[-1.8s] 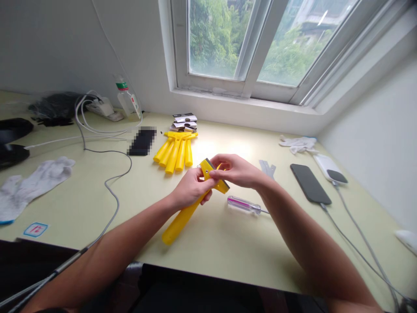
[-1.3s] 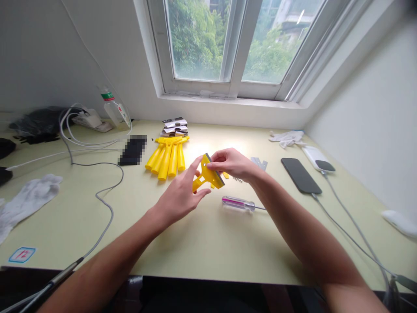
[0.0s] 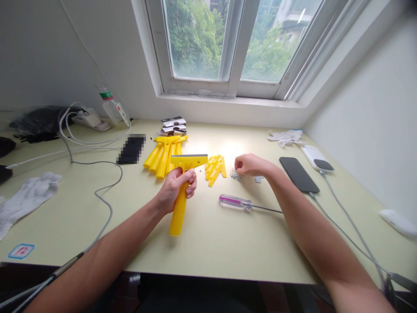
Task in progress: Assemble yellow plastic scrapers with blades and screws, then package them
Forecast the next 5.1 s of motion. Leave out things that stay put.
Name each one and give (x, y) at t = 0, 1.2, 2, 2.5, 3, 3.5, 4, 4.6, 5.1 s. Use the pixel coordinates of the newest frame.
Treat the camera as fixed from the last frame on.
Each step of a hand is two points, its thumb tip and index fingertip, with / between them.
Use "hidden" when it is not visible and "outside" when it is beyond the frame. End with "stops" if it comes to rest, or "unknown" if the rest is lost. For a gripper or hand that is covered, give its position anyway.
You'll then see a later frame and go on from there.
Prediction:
yellow plastic scraper: (182, 189) (184, 193) (185, 194) (184, 194) (184, 194) (184, 196) stops
left hand: (196, 172)/(191, 179) (200, 176)/(202, 178) (201, 176)/(202, 179) (201, 176)/(202, 179) (202, 177)/(203, 180) (203, 178)/(204, 180) (205, 178)/(204, 180) (202, 181)/(203, 181) (199, 178)/(203, 181)
right hand: (241, 172)/(238, 172) (244, 168)/(241, 167) (234, 170)/(230, 170) (230, 174)/(229, 175) (223, 166)/(219, 165) (211, 170)/(208, 172) (210, 171)/(207, 177) (205, 171)/(205, 159) (202, 174)/(201, 157)

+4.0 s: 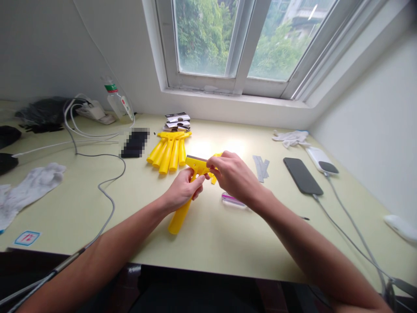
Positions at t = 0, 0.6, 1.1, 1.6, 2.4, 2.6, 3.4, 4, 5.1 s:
yellow plastic scraper: (187, 191) (187, 193) (186, 194) (182, 189) (183, 190) (183, 190) (184, 192) (180, 188) (178, 187)
screwdriver with clear purple handle: (237, 202) (237, 202) (237, 202) (237, 202) (283, 147) (278, 137) (268, 153) (251, 148) (239, 148)
left hand: (209, 175)/(207, 177) (206, 178)/(206, 178) (204, 175)/(207, 178) (202, 169)/(201, 175) (199, 168)/(201, 173) (200, 169)/(201, 174) (202, 171)/(201, 175) (194, 164)/(194, 169) (191, 163)/(190, 166)
right hand: (214, 169)/(211, 174) (209, 168)/(210, 156) (207, 170)/(206, 153) (216, 172)/(214, 162) (313, 123)/(310, 121) (317, 112)/(308, 100) (267, 146)/(294, 116) (262, 149)/(266, 123) (255, 150)/(253, 130)

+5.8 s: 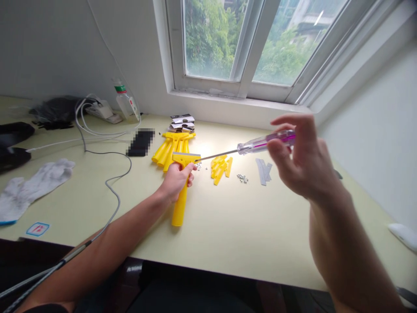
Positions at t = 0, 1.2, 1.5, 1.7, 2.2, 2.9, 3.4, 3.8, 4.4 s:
yellow plastic scraper: (182, 187) (182, 187) (183, 187) (183, 187) (182, 187) (178, 172) (187, 179) (186, 183) (189, 185)
screwdriver with clear purple handle: (248, 147) (244, 147) (245, 150) (244, 149) (244, 151) (215, 194) (218, 197) stops
left hand: (197, 164)/(195, 168) (196, 166)/(195, 169) (196, 166)/(196, 170) (196, 166)/(195, 169) (198, 164)/(195, 169) (170, 150)/(184, 149) (191, 155)/(190, 152) (199, 159)/(194, 158) (205, 165)/(200, 163)
right hand: (266, 147)/(267, 129) (258, 148)/(261, 126) (259, 150)/(259, 131) (258, 150)/(259, 129) (257, 155)/(254, 131) (228, 204)/(215, 192) (209, 167)/(210, 169) stops

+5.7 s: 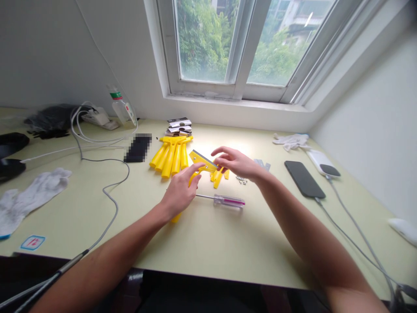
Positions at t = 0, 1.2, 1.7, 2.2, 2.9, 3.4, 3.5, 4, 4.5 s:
yellow plastic scraper: (193, 179) (193, 187) (193, 190) (195, 191) (192, 189) (185, 183) stops
screwdriver with clear purple handle: (217, 199) (217, 199) (217, 199) (217, 199) (217, 199) (222, 191) (234, 181) (274, 140) (267, 139)
left hand: (200, 176)/(205, 166) (206, 175)/(207, 169) (204, 173)/(204, 163) (205, 176)/(206, 167) (203, 174)/(200, 164) (196, 166)/(192, 153) (195, 166)/(191, 153) (198, 168)/(195, 156) (198, 168)/(195, 155)
right hand: (217, 162)/(214, 159) (240, 176)/(237, 178) (216, 165)/(216, 165) (212, 165)/(211, 157) (220, 166)/(218, 157) (239, 197)/(238, 191) (250, 180)/(248, 176) (306, 123)/(305, 125) (293, 118)/(297, 129)

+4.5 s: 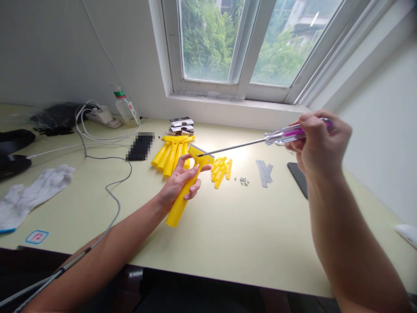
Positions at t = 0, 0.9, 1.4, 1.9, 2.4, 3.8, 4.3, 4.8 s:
screwdriver with clear purple handle: (270, 139) (255, 141) (253, 141) (252, 140) (249, 140) (242, 142) stops
left hand: (200, 167)/(197, 154) (193, 162)/(188, 153) (194, 162)/(187, 154) (195, 164)/(189, 156) (197, 165)/(189, 159) (195, 164)/(186, 154) stops
right hand: (299, 119)/(302, 129) (278, 139)/(286, 130) (275, 134)/(278, 123) (276, 133)/(277, 122) (270, 137)/(272, 112) (260, 142)/(260, 128) (262, 141)/(263, 133) (260, 144)/(264, 133)

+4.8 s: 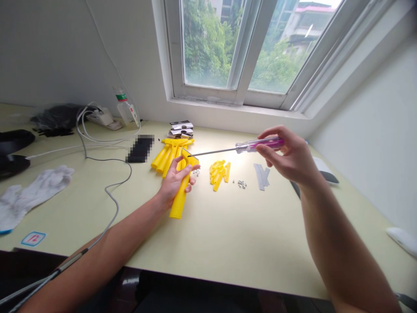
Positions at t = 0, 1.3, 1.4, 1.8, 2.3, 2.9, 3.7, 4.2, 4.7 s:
yellow plastic scraper: (183, 182) (212, 148) (216, 148) (223, 150) (273, 118) (226, 143) (223, 139) (234, 158) (206, 172)
screwdriver with clear purple handle: (241, 148) (214, 212) stops
black and white packaging card: hidden hidden hidden (182, 123) (207, 136) (218, 161) (215, 160) (217, 168) (217, 164)
left hand: (194, 165)/(186, 156) (212, 138)/(213, 138) (206, 131)/(208, 133) (189, 124)/(180, 121) (198, 143)/(199, 126) (208, 169)/(205, 147) (207, 160)/(203, 149) (214, 170)/(208, 158) (212, 167)/(204, 140)
right hand: (257, 148)/(260, 138) (215, 146)/(212, 146) (218, 143)/(214, 144) (224, 142)/(220, 144) (274, 117)/(271, 118) (228, 143)/(229, 144) (246, 146)/(232, 131) (241, 144)/(244, 126) (227, 150)/(228, 134)

